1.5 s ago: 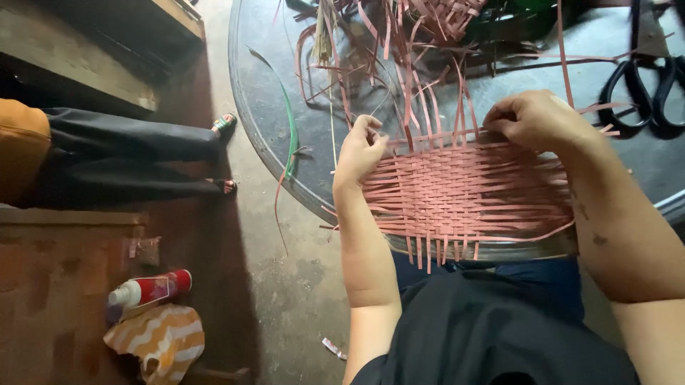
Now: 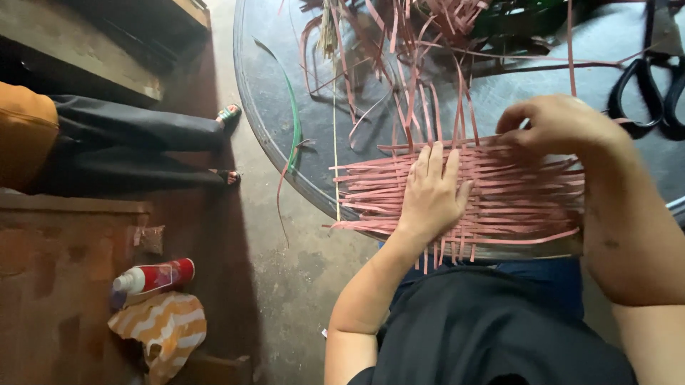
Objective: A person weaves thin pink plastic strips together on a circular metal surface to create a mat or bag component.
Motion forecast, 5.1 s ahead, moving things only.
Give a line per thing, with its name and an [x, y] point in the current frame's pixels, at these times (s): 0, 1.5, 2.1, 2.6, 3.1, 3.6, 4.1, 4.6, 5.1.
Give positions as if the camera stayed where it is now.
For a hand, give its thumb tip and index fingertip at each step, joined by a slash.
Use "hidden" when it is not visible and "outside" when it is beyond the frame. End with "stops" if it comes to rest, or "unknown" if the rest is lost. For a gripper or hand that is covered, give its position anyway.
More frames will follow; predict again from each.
left hand: [470, 183]/[454, 150] [470, 181]/[438, 141] [446, 175]/[432, 141] [447, 174]/[406, 137] [448, 172]/[405, 139] [446, 170]/[404, 144] [444, 169]/[404, 147] [443, 170]/[405, 146] [400, 170]/[390, 156]
right hand: [504, 140]/[500, 138] [498, 121]/[497, 100] [463, 167]/[467, 133] [461, 167]/[466, 134] [460, 167]/[466, 137] [458, 167]/[465, 140] [460, 165]/[467, 143] [454, 160]/[450, 144] [396, 151]/[392, 141]

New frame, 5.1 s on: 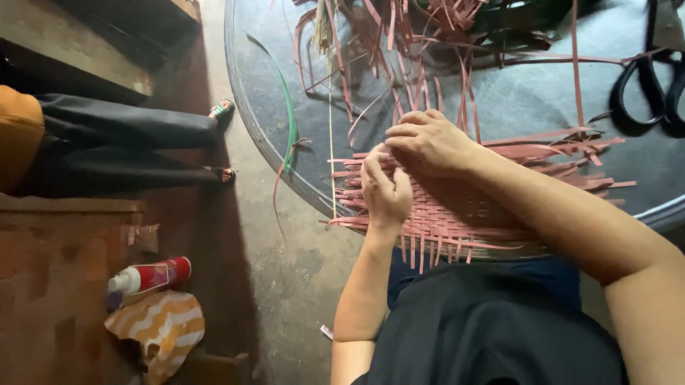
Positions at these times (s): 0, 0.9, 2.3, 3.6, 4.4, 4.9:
left hand: [398, 173]/[388, 158] [428, 204]/[394, 191] [423, 208]/[401, 193] [426, 224]/[399, 221] stops
right hand: [394, 153]/[389, 143] [401, 152]/[397, 151] [408, 186]/[405, 161] [409, 175]/[404, 162] stops

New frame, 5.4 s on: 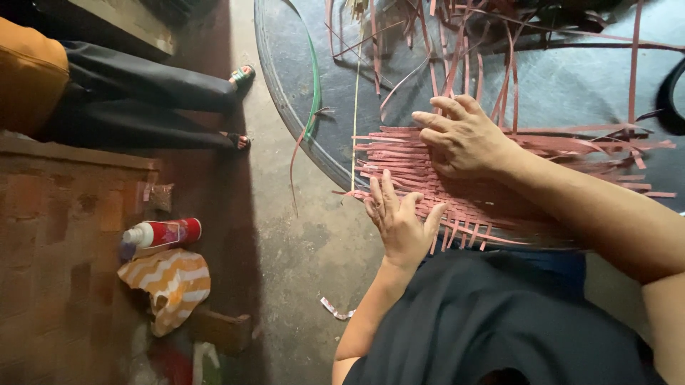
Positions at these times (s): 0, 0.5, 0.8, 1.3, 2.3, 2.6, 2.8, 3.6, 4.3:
woven pink mat: [458, 181] [461, 183] [467, 182] [470, 185] stops
left hand: [445, 205]/[419, 199] [441, 205]/[420, 203] [458, 196]/[444, 175] [470, 197]/[470, 156] [488, 176]/[489, 132] [487, 178]/[493, 134] [491, 179]/[484, 131] [483, 175]/[483, 131] [476, 170]/[480, 138]
right hand: [435, 154]/[431, 140] [458, 147]/[455, 97] [468, 244]/[474, 180] [481, 221]/[486, 169] [484, 223]/[493, 159] [501, 198]/[494, 165] [542, 111]/[545, 108] [495, 159]/[523, 133] [482, 170]/[483, 124]

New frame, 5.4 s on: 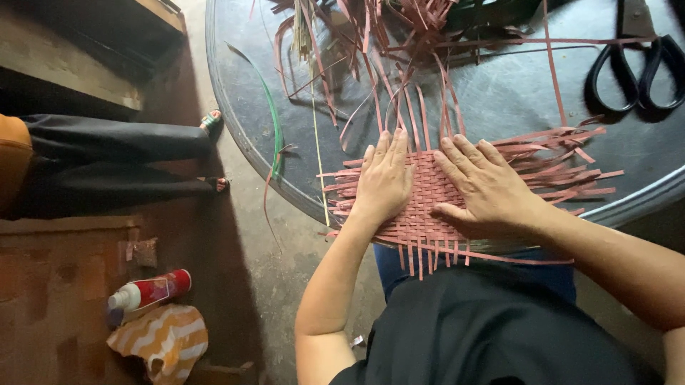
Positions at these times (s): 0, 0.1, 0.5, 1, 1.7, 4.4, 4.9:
pink plastic strip: [537, 41] [537, 41] [537, 41] [537, 41] [559, 59] hidden [573, 151]
left hand: [414, 167]/[405, 133] [416, 167]/[403, 133] [434, 165]/[424, 134] [451, 164]/[436, 130] [454, 165]/[437, 134] [449, 167]/[449, 149] [442, 143]/[445, 133]
right hand: [437, 212]/[436, 155] [436, 214]/[436, 156] [436, 214]/[438, 154] [474, 78]/[467, 68] [500, 47]/[494, 25] unknown

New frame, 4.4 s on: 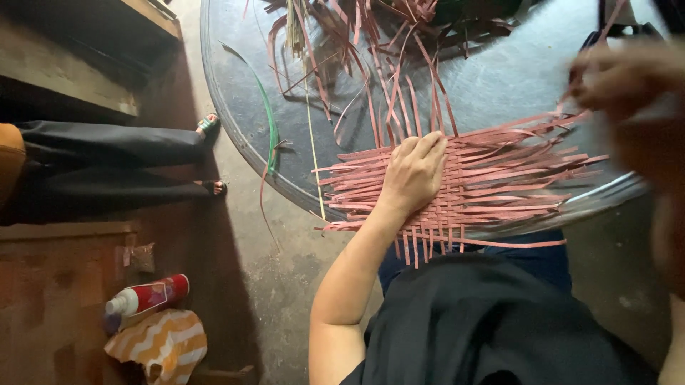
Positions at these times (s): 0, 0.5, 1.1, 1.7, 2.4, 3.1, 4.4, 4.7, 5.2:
pink plastic strip: hidden [564, 135] [563, 127] [552, 123] [548, 123] [549, 125] [527, 117] stops
left hand: [445, 157]/[444, 140] [438, 135]/[440, 125] [432, 129]/[436, 117] [430, 130]/[435, 109] [426, 123]/[426, 133] [430, 129]/[431, 119] [417, 119]/[415, 121] [417, 117]/[418, 125] [422, 118]/[424, 128]

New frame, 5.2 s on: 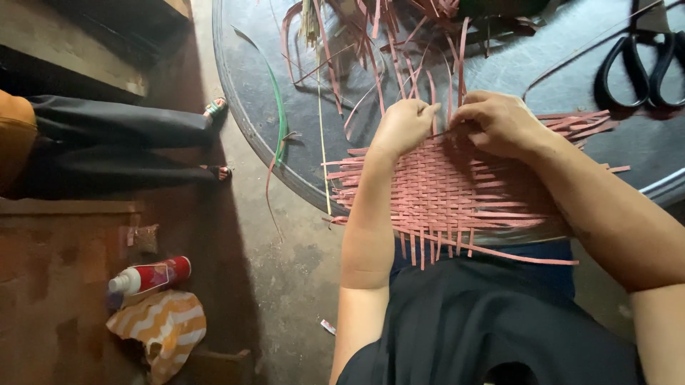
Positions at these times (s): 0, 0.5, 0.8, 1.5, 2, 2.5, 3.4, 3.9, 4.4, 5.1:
pink plastic strip: [541, 119] [541, 119] [541, 120] [539, 122] [539, 120] [536, 119] [518, 108] [517, 105] [514, 107] [514, 112]
left hand: [435, 114]/[436, 124] [430, 129]/[429, 128] [429, 133]/[428, 130] [429, 129]/[431, 121] [423, 138]/[420, 138] [403, 136]/[406, 136] [408, 119]/[410, 122] [415, 117]/[414, 121] [406, 135]/[406, 135] [403, 134]/[407, 131]
right hand: [466, 132]/[453, 126] [461, 126]/[455, 123] [458, 125]/[456, 123] [452, 125]/[451, 124] [446, 133]/[446, 122] [442, 137]/[441, 127] [431, 139]/[421, 133] [426, 133]/[425, 131] stops

